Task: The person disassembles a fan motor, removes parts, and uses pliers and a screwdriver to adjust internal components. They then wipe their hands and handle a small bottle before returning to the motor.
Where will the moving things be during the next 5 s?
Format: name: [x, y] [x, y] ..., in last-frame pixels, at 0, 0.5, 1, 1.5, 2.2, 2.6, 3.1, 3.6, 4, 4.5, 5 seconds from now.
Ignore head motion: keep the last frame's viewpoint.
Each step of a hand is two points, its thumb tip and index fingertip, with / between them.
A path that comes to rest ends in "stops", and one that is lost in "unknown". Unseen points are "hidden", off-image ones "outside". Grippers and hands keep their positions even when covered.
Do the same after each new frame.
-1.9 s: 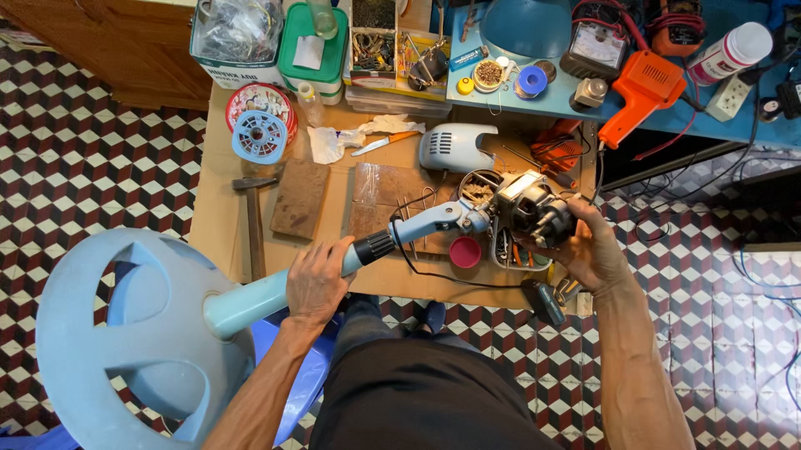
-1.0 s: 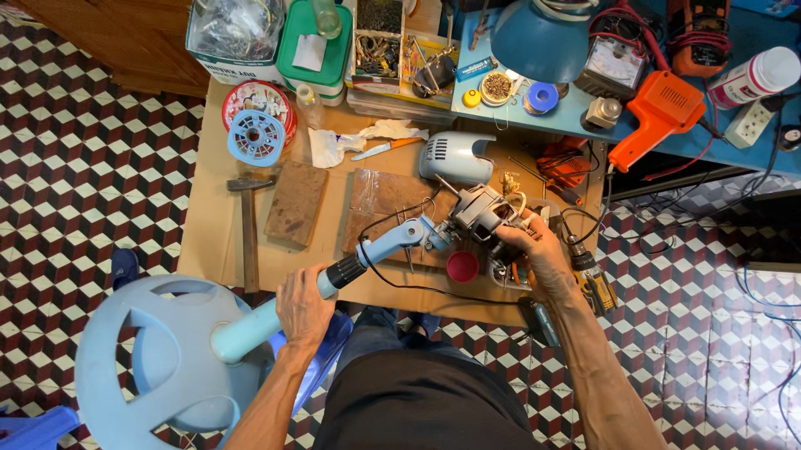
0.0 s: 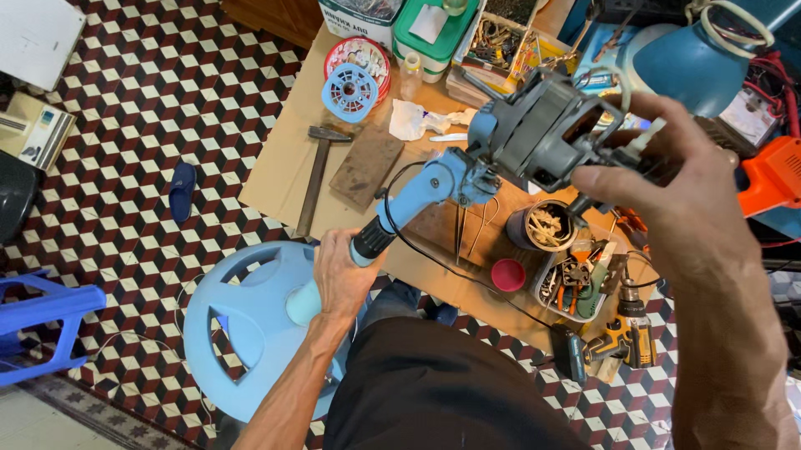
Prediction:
light blue pedestal fan with exposed motor: [400, 210] [337, 177] [152, 247] [172, 323] [178, 319] [62, 410] [58, 380] [88, 351] [93, 352] [72, 358] [71, 364]
light blue vented plastic switch housing: [486, 131] [376, 88] [211, 214] [200, 236] [106, 349] [10, 446] outside outside outside [25, 435] outside
black power cord: [457, 275] [444, 261] [405, 297] [419, 311] [377, 296] [328, 331] [321, 314] stops
left hand: [383, 249]/[362, 235] [322, 243]/[291, 228] [210, 287]/[161, 287] [187, 321]/[183, 307] [234, 315]/[206, 321] [163, 423]/[172, 402] outside outside/[2, 360] outside/[6, 370] [87, 419]/[18, 395] [30, 391]/outside
right hand: [579, 180]/[614, 105] [563, 144]/[568, 67] [163, 308]/[128, 219] outside [95, 445]/outside outside outside/[50, 332] [53, 428]/[47, 329] [61, 426]/[58, 329] [54, 429]/[40, 331] [43, 438]/[31, 339]

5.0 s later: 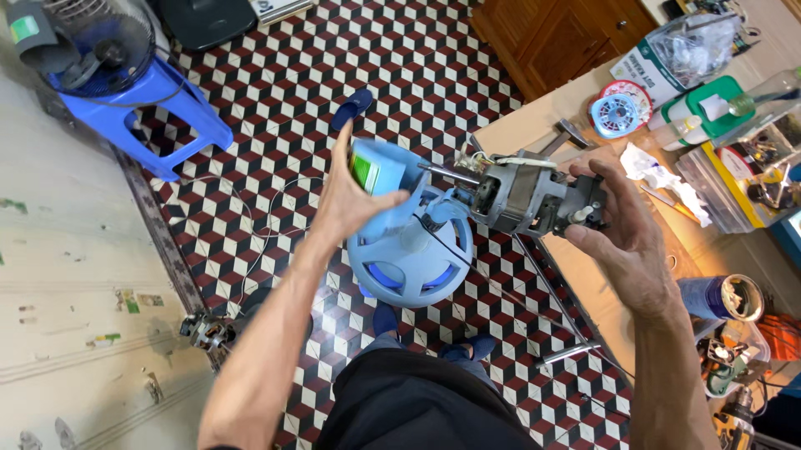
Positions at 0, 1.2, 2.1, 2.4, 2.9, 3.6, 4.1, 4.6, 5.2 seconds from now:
light blue pedestal fan with exposed motor: [511, 200] [527, 224] stops
light blue vented plastic switch housing: [388, 185] [390, 239] [411, 267] [406, 260] [401, 232] [417, 133] [447, 135] [505, 147] [536, 251]
black power cord: [513, 296] [469, 298] [558, 323] [551, 331] [634, 318] hidden hidden [647, 191] [662, 156]
left hand: [407, 202]/[343, 121] [378, 204]/[355, 187] [395, 211]/[393, 209] [401, 212]/[390, 204] [399, 207]/[344, 174] [434, 106]/[415, 52] [491, 133]/[497, 77] [541, 162]/[555, 82] [440, 249]/[445, 256]
right hand: [568, 236]/[592, 164] [512, 334]/[514, 329] [640, 394]/[625, 406] [580, 421]/[567, 444] [665, 426]/[660, 404] outside [452, 373]/[461, 360] [755, 240]/[708, 250] [715, 166]/[680, 177]

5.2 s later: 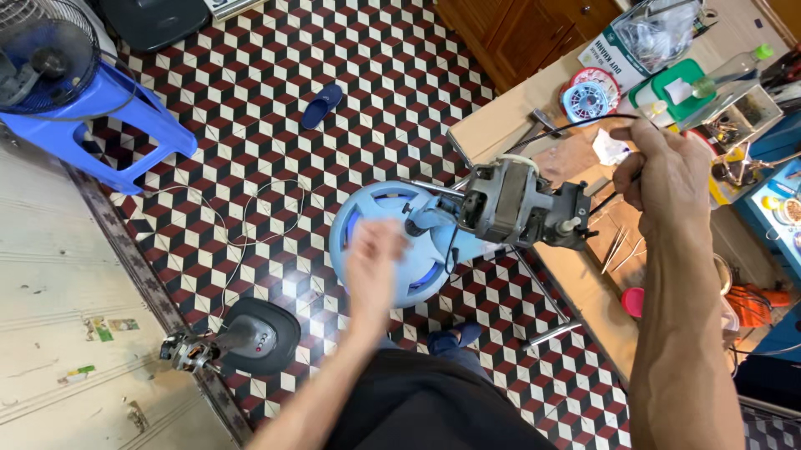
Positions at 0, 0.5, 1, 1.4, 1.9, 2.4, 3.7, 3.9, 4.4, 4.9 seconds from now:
light blue pedestal fan with exposed motor: [498, 206] [486, 189] [483, 192] [478, 191] [438, 214] [397, 187] [441, 188] [456, 201] [473, 185] [477, 172]
black power cord: [601, 119] [580, 163] [594, 159] [589, 157] [609, 176] [685, 253] hidden hidden hidden hidden
left hand: [393, 222]/[400, 229] [517, 238]/[441, 196] [555, 210]/[413, 187] [538, 196]/[414, 178] [428, 270]/[347, 207] [330, 198]/[304, 179] [463, 247]/[446, 210] [471, 258]/[451, 203] [481, 250]/[471, 200] [507, 232]/[459, 185]
right hand: [642, 123]/[614, 137] [602, 189]/[578, 197] [618, 176]/[590, 183] [604, 176]/[578, 184] [629, 198]/[608, 210] [704, 300]/[681, 285] [512, 216]/[509, 137] [481, 227]/[483, 146] [476, 213]/[500, 136] [465, 187]/[516, 132]

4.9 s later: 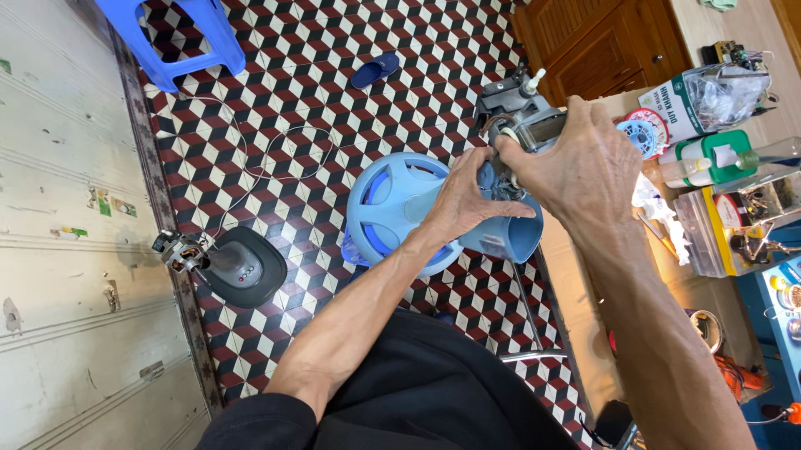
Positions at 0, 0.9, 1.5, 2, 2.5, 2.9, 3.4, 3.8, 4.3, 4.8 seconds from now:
light blue pedestal fan with exposed motor: [519, 138] [493, 141] [483, 146] [486, 148] [486, 148] [496, 165] [507, 173] [525, 175] [527, 189] [515, 197]
light blue vented plastic switch housing: [507, 231] [500, 221] [538, 232] [591, 271] [558, 272] [579, 267] [599, 283] [627, 287] [604, 303] [595, 268]
left hand: [530, 216]/[497, 156] [509, 204]/[485, 144] [492, 216]/[466, 158] [512, 236]/[502, 215] [535, 235]/[522, 213] [538, 225]/[538, 234] [558, 239]/[558, 245] [583, 230]/[582, 233] [558, 251]/[553, 249] [584, 271]/[554, 253]
right hand: [502, 147]/[576, 107] [522, 227]/[524, 215] [522, 265]/[521, 253] [551, 322]/[558, 309] [584, 303]/[578, 286] [545, 203]/[527, 158] [557, 207]/[545, 173] [573, 202]/[561, 175] [589, 194]/[560, 188] [578, 204]/[546, 202]

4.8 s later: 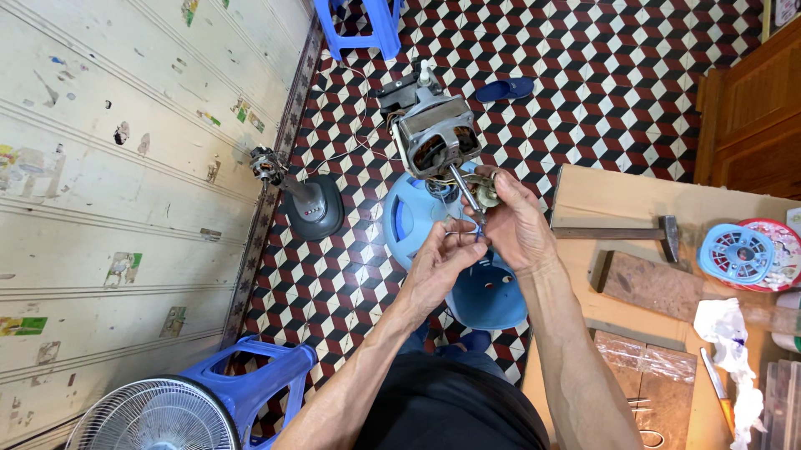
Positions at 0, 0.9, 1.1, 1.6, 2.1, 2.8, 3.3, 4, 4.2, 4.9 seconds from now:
light blue pedestal fan with exposed motor: [436, 140] [437, 134] [429, 131] [429, 139] [459, 141] [465, 152] [441, 104] [449, 92] stops
light blue vented plastic switch housing: [486, 290] [486, 290] [486, 290] [500, 246] [377, 224] [412, 217] stops
left hand: [477, 246]/[472, 229] [397, 107]/[398, 115] [389, 134]/[377, 135] [386, 139]/[377, 137] [440, 93]/[443, 86] [408, 150]/[397, 125] [411, 39]/[450, 70] [418, 54]/[445, 57] [413, 46]/[439, 43] [412, 40]/[430, 32]
right hand: [501, 179]/[481, 172] [505, 172]/[488, 171] [506, 172]/[492, 167] [487, 224]/[486, 220] [401, 220]/[411, 196] [458, 219]/[442, 226] [436, 166]/[415, 175] [464, 156]/[422, 182] [450, 153]/[439, 166] [468, 148]/[455, 161]

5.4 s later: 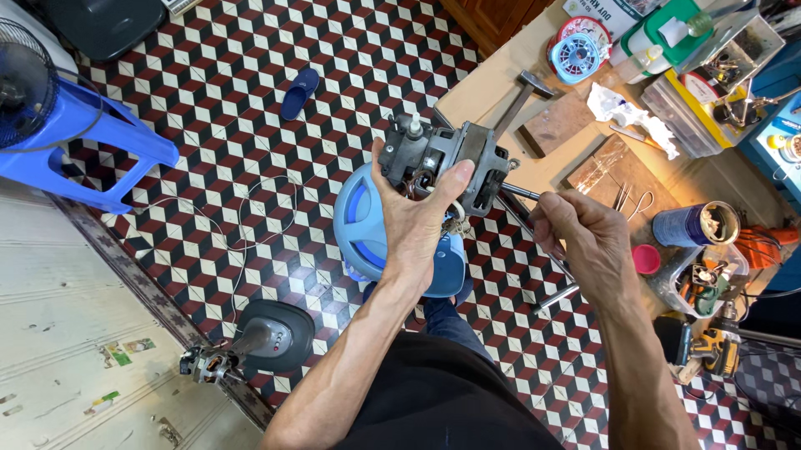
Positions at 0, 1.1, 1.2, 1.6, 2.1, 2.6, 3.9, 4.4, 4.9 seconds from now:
light blue pedestal fan with exposed motor: [456, 171] [451, 160] [446, 158] [460, 168] [474, 171] [499, 195] stops
orange-handled pliers: [695, 285] [695, 285] [695, 285] [695, 285] [695, 285] [695, 285] [695, 276] [729, 287] [726, 286]
left hand: [465, 178]/[382, 145] [463, 173]/[379, 146] [464, 171]/[377, 146] [462, 175]/[399, 146] [383, 195]/[353, 175] [463, 268]/[443, 263] [570, 274]/[548, 270] [708, 305]/[694, 298] [631, 306]/[615, 301]
right hand: [551, 200]/[534, 221] [557, 175]/[538, 205] [555, 174]/[539, 205] [562, 183]/[538, 210] [621, 265]/[590, 275] [697, 315]/[695, 307] [705, 292]/[690, 296] [751, 303]/[731, 297] [734, 299]/[728, 297]

